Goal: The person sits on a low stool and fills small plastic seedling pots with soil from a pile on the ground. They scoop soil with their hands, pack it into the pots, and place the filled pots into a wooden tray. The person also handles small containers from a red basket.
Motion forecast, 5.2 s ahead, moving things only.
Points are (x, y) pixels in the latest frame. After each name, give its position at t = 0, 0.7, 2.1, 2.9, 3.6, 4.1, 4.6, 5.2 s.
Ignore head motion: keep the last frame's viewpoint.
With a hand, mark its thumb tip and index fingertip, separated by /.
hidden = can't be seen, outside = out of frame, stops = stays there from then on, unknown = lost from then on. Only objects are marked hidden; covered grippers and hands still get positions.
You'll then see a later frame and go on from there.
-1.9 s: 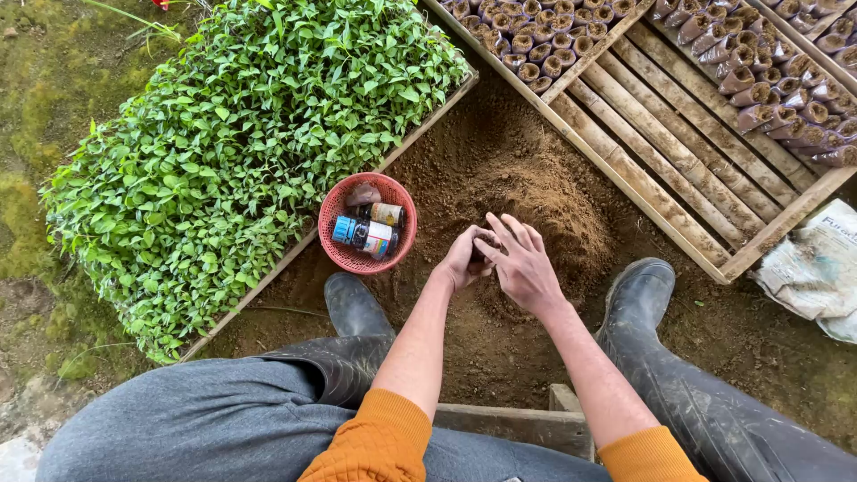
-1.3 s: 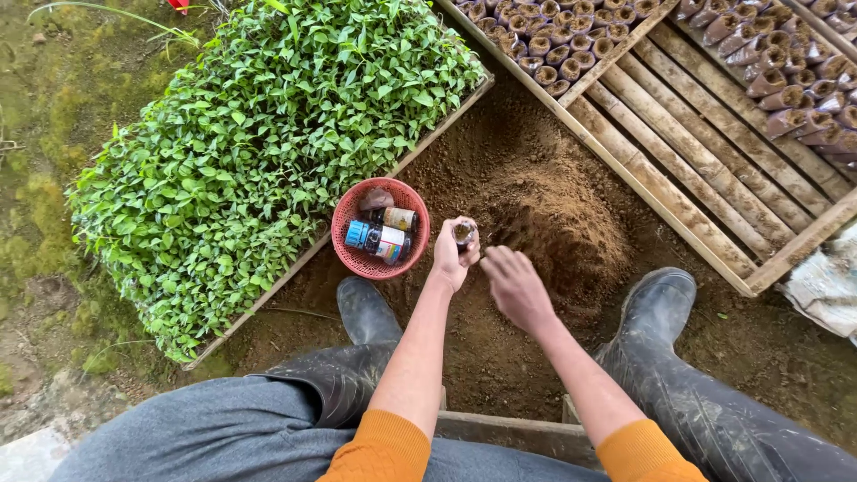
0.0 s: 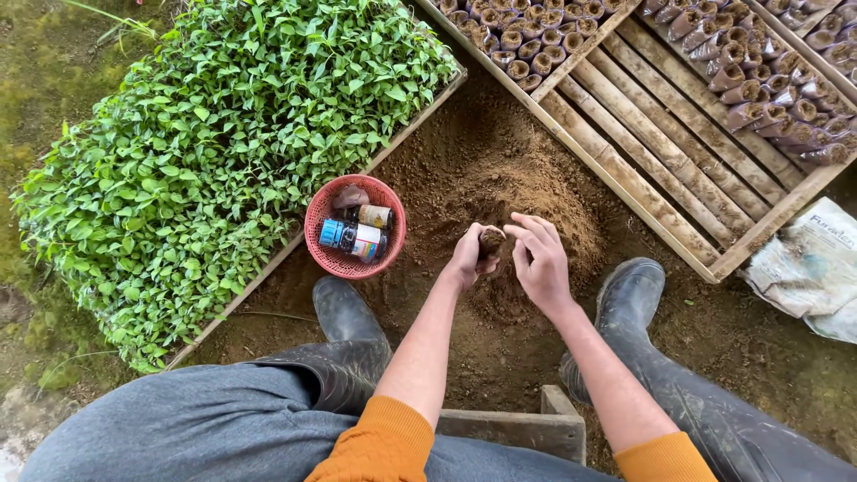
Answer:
small soil-filled plastic seedling pot: (490, 242) (486, 249) (482, 235) (477, 241) (443, 223) (452, 233) (468, 235) (469, 237)
left hand: (489, 227)/(497, 240) (493, 241)/(480, 253) (489, 219)/(482, 240) (483, 223)/(486, 239) (442, 211)/(454, 222) (450, 219)/(460, 237) (469, 218)/(475, 233) (469, 224)/(480, 232)
right hand: (518, 237)/(505, 226) (497, 254)/(499, 248) (489, 249)/(492, 242) (513, 251)/(472, 234) (491, 273)/(480, 256) (490, 241)/(480, 235) (469, 245)/(472, 215) (467, 258)/(466, 230)

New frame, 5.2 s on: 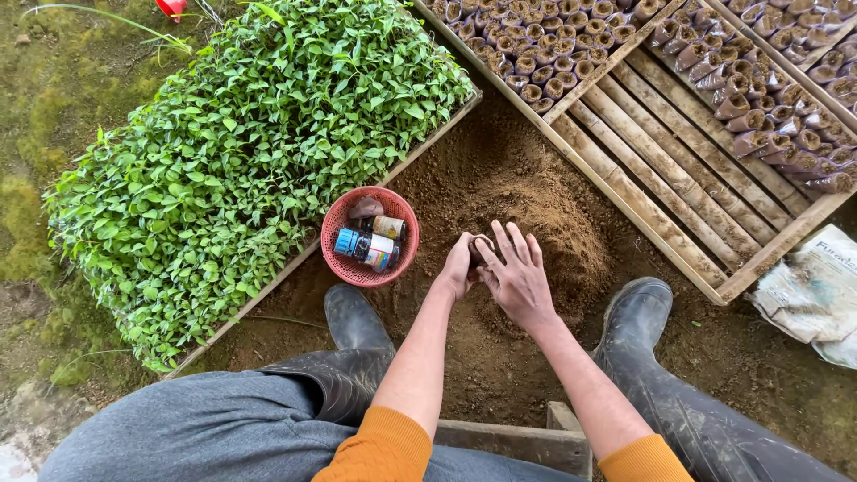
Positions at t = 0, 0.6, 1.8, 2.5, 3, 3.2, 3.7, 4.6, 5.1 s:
small soil-filled plastic seedling pot: (479, 250) (440, 226) (481, 243) (480, 245) (477, 248) (475, 248) (477, 248) (412, 194) (428, 208)
left hand: (479, 238)/(490, 246) (437, 212)/(453, 221) (477, 225)/(489, 244) (481, 228)/(490, 246) (479, 235)/(491, 248) (477, 233)/(492, 243) (474, 227)/(491, 239) (409, 177)/(425, 184) (425, 194)/(440, 204)
right hand: (477, 269)/(478, 243) (474, 308)/(447, 288) (503, 247)/(501, 214) (494, 263)/(473, 235) (495, 261)/(477, 234) (492, 262)/(471, 237) (489, 262)/(470, 242) (439, 247)/(440, 219) (485, 257)/(472, 249)

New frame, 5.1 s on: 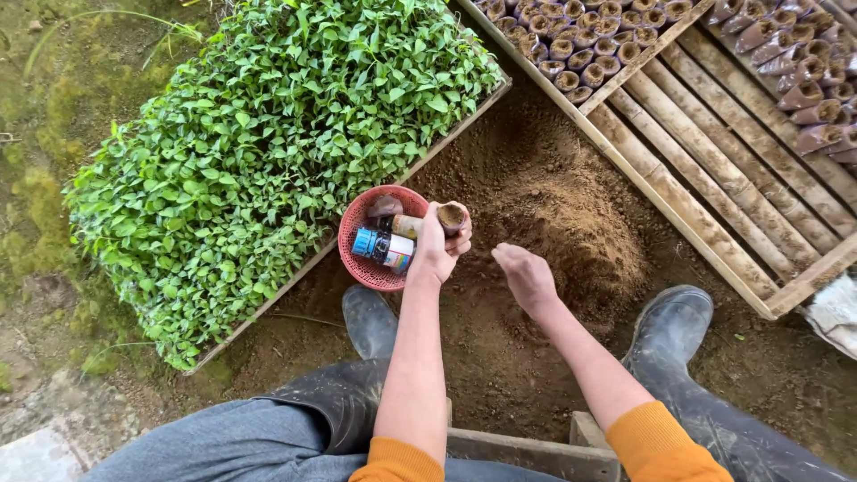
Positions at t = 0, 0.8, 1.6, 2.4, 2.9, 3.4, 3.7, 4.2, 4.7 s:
small soil-filled plastic seedling pot: (451, 218) (531, 263) (524, 269) stops
left hand: (448, 202)/(465, 214) (534, 243)/(542, 259) (528, 256)/(538, 266) (524, 252)/(539, 264) (525, 250)/(542, 261) (526, 251)/(542, 260) (524, 246)/(536, 256) (521, 252)/(526, 268) (519, 256)/(524, 269)
right hand: (509, 263)/(496, 255) (566, 276)/(534, 248) (565, 288)/(528, 261) (554, 289)/(522, 265) (553, 285)/(529, 264) (546, 278)/(522, 263) (551, 278)/(527, 260) (559, 275)/(533, 248) (555, 280)/(525, 255)

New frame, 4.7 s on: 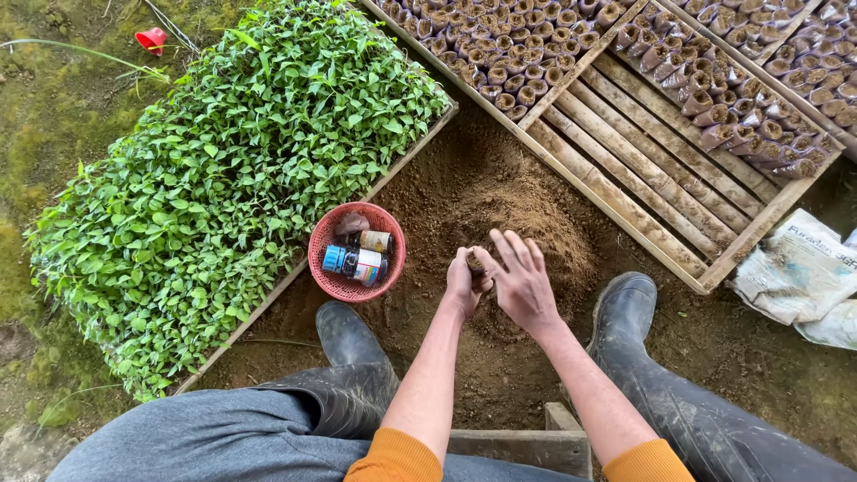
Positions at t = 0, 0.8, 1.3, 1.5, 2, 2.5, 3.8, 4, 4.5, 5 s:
small soil-filled plastic seedling pot: (475, 264) (474, 264) (474, 264) (474, 265) (472, 265) (472, 268) (525, 260) (568, 250) (638, 179) (680, 118)
left hand: (473, 251)/(479, 262) (472, 246)/(485, 257) (472, 247)/(484, 260) (469, 250)/(481, 260) (467, 249)/(480, 258) (471, 252)/(483, 260) (490, 254)/(492, 264) (530, 293)/(478, 256) (517, 320)/(474, 263) (520, 314)/(471, 261)
right hand: (507, 269)/(477, 248) (499, 278)/(466, 257) (495, 277)/(468, 259) (510, 268)/(489, 246) (508, 270)/(486, 246) (491, 276)/(470, 264) (520, 277)/(517, 266) (557, 261)/(557, 252) (620, 189)/(627, 180) (667, 119)/(676, 116)

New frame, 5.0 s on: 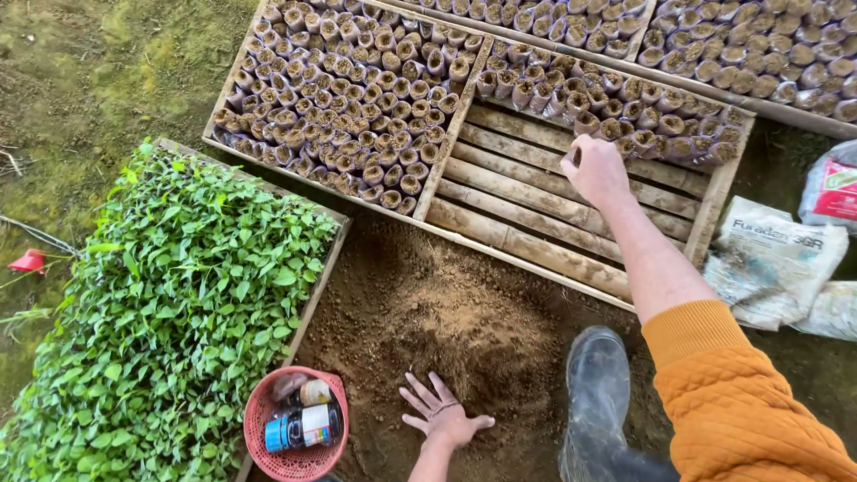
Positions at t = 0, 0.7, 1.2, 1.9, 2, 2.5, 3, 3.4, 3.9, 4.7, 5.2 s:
small soil-filled plastic seedling pot: (577, 157) (553, 113) (552, 119) (553, 122) (553, 122) hidden hidden hidden hidden hidden hidden
dark bottle with blue cap: (303, 428) (303, 428) (303, 428) (303, 428) (303, 428) (303, 428) (303, 428) (312, 426) (322, 410) (307, 417) (308, 413)
left hand: (497, 421)/(429, 376) (494, 417)/(428, 377) (493, 416)/(426, 375) (493, 416)/(431, 371) (494, 416)/(430, 371) (437, 379)/(428, 359) (380, 401)/(405, 390) (393, 449)/(402, 440) outside/(323, 474) (301, 432)/(307, 426) (295, 443)/(295, 440)
right hand: (565, 161)/(573, 153) (541, 121)/(564, 107) (549, 127)/(564, 112) (561, 154)/(582, 135) (538, 179)/(557, 163) (465, 380)/(448, 361) (447, 407)/(419, 391) (306, 456)/(283, 422) (302, 443)/(281, 401) (298, 445)/(272, 400) (303, 437)/(284, 393)

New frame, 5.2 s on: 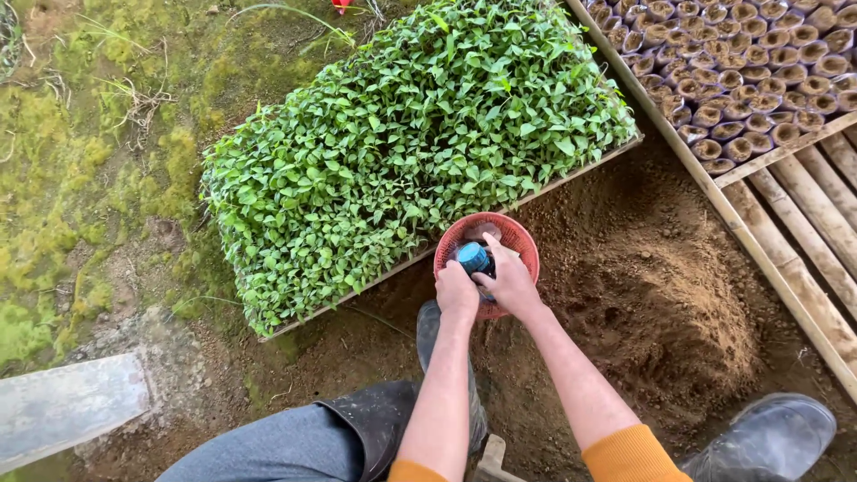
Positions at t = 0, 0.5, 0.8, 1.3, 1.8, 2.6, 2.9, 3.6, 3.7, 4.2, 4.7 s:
small empty clear plastic seedling bag: hidden hidden hidden hidden (452, 281) (436, 271) (412, 274) (465, 281) (492, 284) (516, 297) (491, 256)
left hand: (462, 276)/(457, 275) (479, 277)/(486, 283) (461, 283)/(463, 291) (470, 324)/(469, 310) (377, 275)/(390, 264) (436, 273)/(440, 265) (408, 274)/(411, 272) (468, 290)/(468, 275) (494, 287)/(499, 273) (513, 299)/(514, 293) (449, 292)/(453, 286)
right hand: (477, 277)/(484, 233) (506, 272)/(504, 249) (518, 293)/(514, 274) (466, 307)/(462, 296) (463, 299)/(461, 288) (469, 308)/(471, 312) (468, 295)/(469, 299) (477, 283)/(475, 261) (490, 288)/(490, 262) (524, 301)/(519, 292) (503, 253)/(504, 253)

